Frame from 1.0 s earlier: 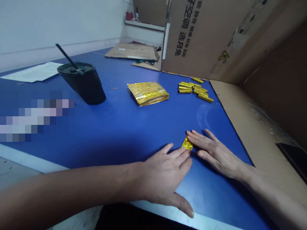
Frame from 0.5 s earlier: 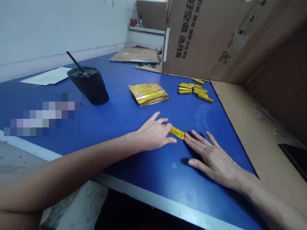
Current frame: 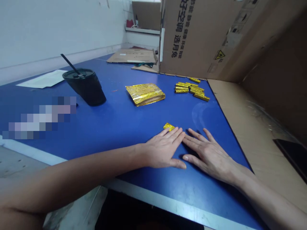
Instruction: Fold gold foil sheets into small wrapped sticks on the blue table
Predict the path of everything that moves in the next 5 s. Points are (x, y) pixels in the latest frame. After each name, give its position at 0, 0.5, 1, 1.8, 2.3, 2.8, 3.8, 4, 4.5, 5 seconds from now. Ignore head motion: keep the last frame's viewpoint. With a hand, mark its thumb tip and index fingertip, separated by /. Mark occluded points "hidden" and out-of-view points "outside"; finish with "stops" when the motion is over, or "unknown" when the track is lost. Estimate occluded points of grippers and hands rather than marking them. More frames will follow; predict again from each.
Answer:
small folded gold foil strip: (171, 129) (179, 140) (179, 145) (182, 137) (178, 136) (180, 137) (174, 135) (171, 133) (177, 136) (176, 135)
left hand: (187, 168)/(185, 134) (186, 188)/(177, 150) (193, 202)/(179, 162) (187, 168)/(184, 135) (177, 172)/(177, 137) (175, 170)/(176, 137) (175, 163)/(174, 133) (195, 176)/(192, 134) (170, 165)/(174, 135) (168, 163)/(171, 135)
right hand: (185, 157)/(179, 136) (191, 144)/(183, 137) (185, 159)/(176, 144) (186, 158)/(180, 140) (189, 156)/(182, 140) (191, 154)/(184, 142) (186, 158)/(180, 137) (186, 158)/(179, 137) (188, 157)/(180, 136) (193, 153)/(187, 141)

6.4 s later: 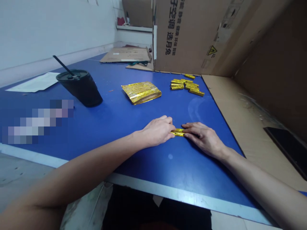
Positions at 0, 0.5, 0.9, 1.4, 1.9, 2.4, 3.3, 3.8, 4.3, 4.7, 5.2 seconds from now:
left hand: (174, 136)/(176, 132) (174, 135)/(175, 132) (174, 135)/(175, 132) (175, 143)/(176, 132) (175, 134)/(172, 133) (169, 135)/(167, 137) (170, 131)/(170, 132) (171, 131)/(168, 133) (172, 130)/(167, 133) (171, 128)/(166, 129) (171, 129)/(166, 128)
right hand: (187, 134)/(181, 133) (187, 135)/(182, 132) (187, 135)/(182, 132) (186, 138)/(181, 134) (187, 135)/(184, 133) (185, 137)/(182, 137) (187, 133)/(185, 135) (186, 134)/(185, 139) (186, 135)/(185, 137) (184, 138)/(182, 136) (184, 140)/(181, 134)

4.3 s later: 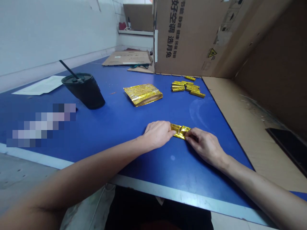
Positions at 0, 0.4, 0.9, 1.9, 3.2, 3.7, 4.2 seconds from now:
left hand: (174, 131)/(168, 134) (173, 129)/(168, 130) (173, 130)/(168, 129) (172, 128)/(166, 127) (179, 148)/(179, 135) (178, 148)/(179, 135) (177, 141)/(177, 134)
right hand: (188, 137)/(186, 138) (186, 139)/(184, 137) (186, 141)/(183, 135) (181, 148)/(180, 142) (179, 154)/(178, 147) (182, 159)/(182, 155) (193, 139)/(187, 134)

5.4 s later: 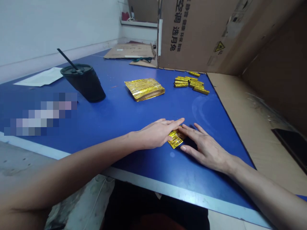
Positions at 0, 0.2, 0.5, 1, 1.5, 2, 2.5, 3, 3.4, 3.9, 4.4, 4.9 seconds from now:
small folded gold foil strip: (176, 139) (176, 140) (176, 139) (174, 138) (173, 137) (175, 137) (174, 137) (179, 133) stops
left hand: (171, 137)/(183, 120) (171, 137)/(182, 130) (167, 142)/(175, 138) (170, 149)/(176, 138) (161, 147)/(170, 133) (178, 157)/(177, 134) (167, 147)/(171, 134) (173, 138)/(174, 136) (173, 137)/(173, 136) (173, 134)/(173, 134) stops
right hand: (182, 148)/(177, 128) (181, 145)/(178, 132) (181, 145)/(178, 134) (178, 152)/(175, 131) (179, 151)/(178, 136) (179, 157)/(178, 138) (180, 157)/(177, 142) (188, 142)/(182, 137) (188, 140)/(183, 137) (189, 134)/(185, 137) (188, 132)/(185, 136) (187, 133)/(183, 135)

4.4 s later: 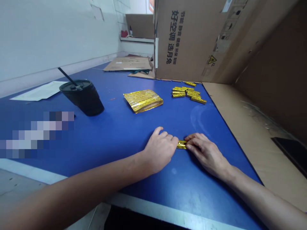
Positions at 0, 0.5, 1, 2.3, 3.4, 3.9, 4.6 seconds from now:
small folded gold foil strip: (181, 145) (181, 144) (181, 144) (180, 148) (184, 152) (184, 152) (184, 150)
left hand: (174, 144)/(174, 145) (174, 146)/(175, 145) (174, 156)/(177, 143) (173, 185)/(177, 155) (180, 203)/(182, 162) (183, 209)/(185, 165) (187, 215)/(184, 164)
right hand: (189, 145)/(186, 149) (188, 145)/(185, 148) (188, 145)/(183, 147) (189, 144)/(185, 144) (190, 143)/(186, 143) (190, 143)/(186, 144) (191, 141)/(186, 140)

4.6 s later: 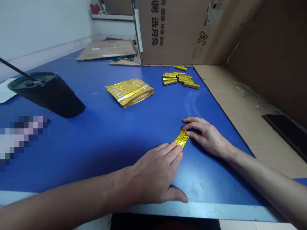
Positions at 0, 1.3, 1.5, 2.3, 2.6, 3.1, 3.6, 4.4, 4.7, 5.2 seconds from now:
left hand: (190, 206)/(183, 155) (183, 187)/(179, 146) (185, 188)/(179, 146) (185, 195)/(181, 152) (189, 191)/(184, 147) (183, 194)/(181, 148) (181, 176)/(180, 148) (171, 153)/(171, 146) (198, 185)/(186, 137) (187, 217)/(178, 153)
right hand: (187, 130)/(182, 129) (185, 165)/(178, 135) (186, 167)/(178, 135) unknown

